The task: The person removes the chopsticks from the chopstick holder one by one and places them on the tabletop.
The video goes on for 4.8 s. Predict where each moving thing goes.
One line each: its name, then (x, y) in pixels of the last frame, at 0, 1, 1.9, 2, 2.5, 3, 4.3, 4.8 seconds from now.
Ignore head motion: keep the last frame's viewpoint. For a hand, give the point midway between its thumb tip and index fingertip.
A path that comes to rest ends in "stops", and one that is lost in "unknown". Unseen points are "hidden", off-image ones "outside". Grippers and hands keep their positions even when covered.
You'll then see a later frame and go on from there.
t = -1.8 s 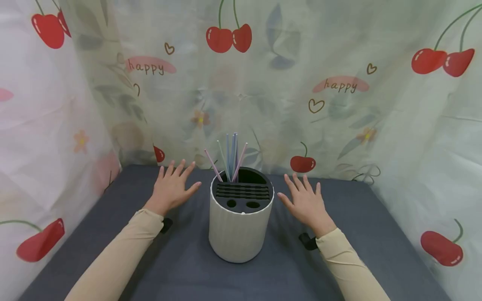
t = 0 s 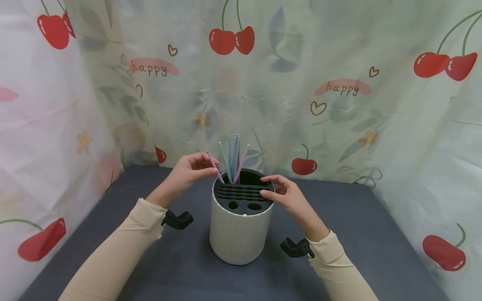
pink chopstick: (216, 168) (185, 122) (191, 231) stops
pale green chopstick: (225, 162) (225, 162) (225, 162) (225, 162) (225, 162) (225, 162) (189, 114) (176, 211)
left hand: (217, 169) (174, 97) (199, 201) (199, 202) (199, 202) (199, 184) (179, 89) (185, 176)

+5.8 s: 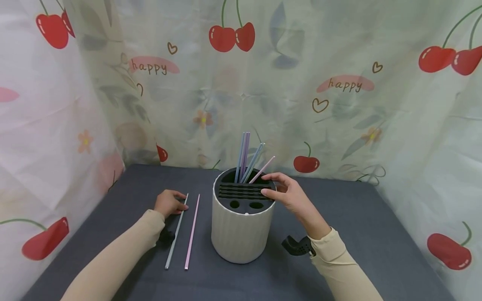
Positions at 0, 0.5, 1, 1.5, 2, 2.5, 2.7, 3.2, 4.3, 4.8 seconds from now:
blue chopstick: (240, 158) (240, 158) (240, 158) (240, 158) (240, 158) (239, 157) (231, 152) (174, 140) (162, 231) (162, 231)
left hand: (189, 201) (189, 201) (188, 195) (210, 134) (240, 143) (239, 146) (227, 124) (171, 108) (176, 200) (176, 201)

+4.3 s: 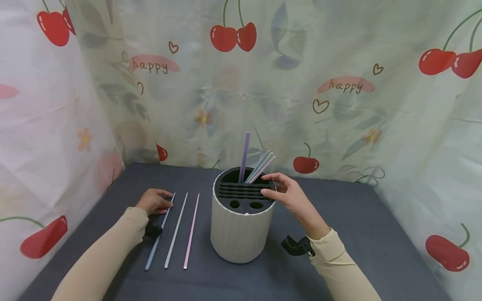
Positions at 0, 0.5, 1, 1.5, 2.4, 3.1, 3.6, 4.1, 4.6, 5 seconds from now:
purple chopstick: (244, 157) (244, 157) (244, 157) (244, 157) (244, 157) (201, 111) (154, 180) (146, 228) (147, 231) (146, 232)
left hand: (176, 199) (176, 200) (176, 197) (199, 139) (245, 148) (189, 82) (163, 144) (164, 193) (166, 200) (166, 200)

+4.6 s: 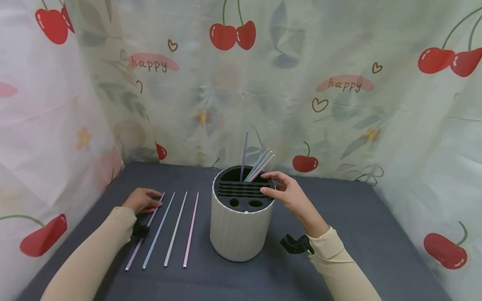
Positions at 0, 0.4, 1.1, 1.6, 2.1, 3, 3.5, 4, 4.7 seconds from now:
purple chopstick: (244, 156) (244, 156) (244, 156) (244, 156) (244, 156) (241, 150) (172, 119) (141, 205) (135, 233)
left hand: (165, 198) (165, 199) (164, 199) (176, 157) (234, 122) (242, 131) (165, 82) (160, 169) (157, 199)

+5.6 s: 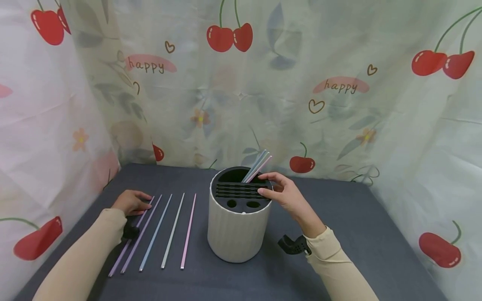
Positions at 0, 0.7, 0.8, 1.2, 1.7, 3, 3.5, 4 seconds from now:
purple chopstick: (133, 235) (124, 247) stops
blue chopstick: (254, 166) (254, 166) (254, 166) (254, 166) (254, 166) (154, 171) (147, 223) (148, 231)
left hand: (155, 202) (175, 158) (187, 146) (240, 139) (257, 157) (162, 131) (164, 188) (164, 197)

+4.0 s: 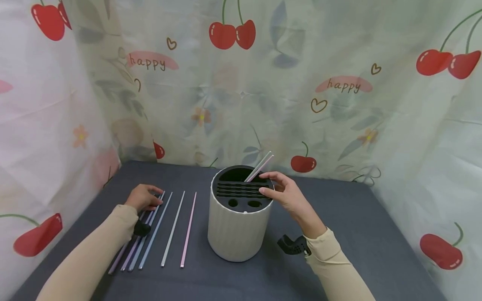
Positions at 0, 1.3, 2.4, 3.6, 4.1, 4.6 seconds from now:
pale green chopstick: (258, 166) (258, 166) (258, 166) (251, 159) (164, 144) (165, 221)
left hand: (165, 196) (166, 198) (250, 145) (252, 149) (169, 115) (177, 187)

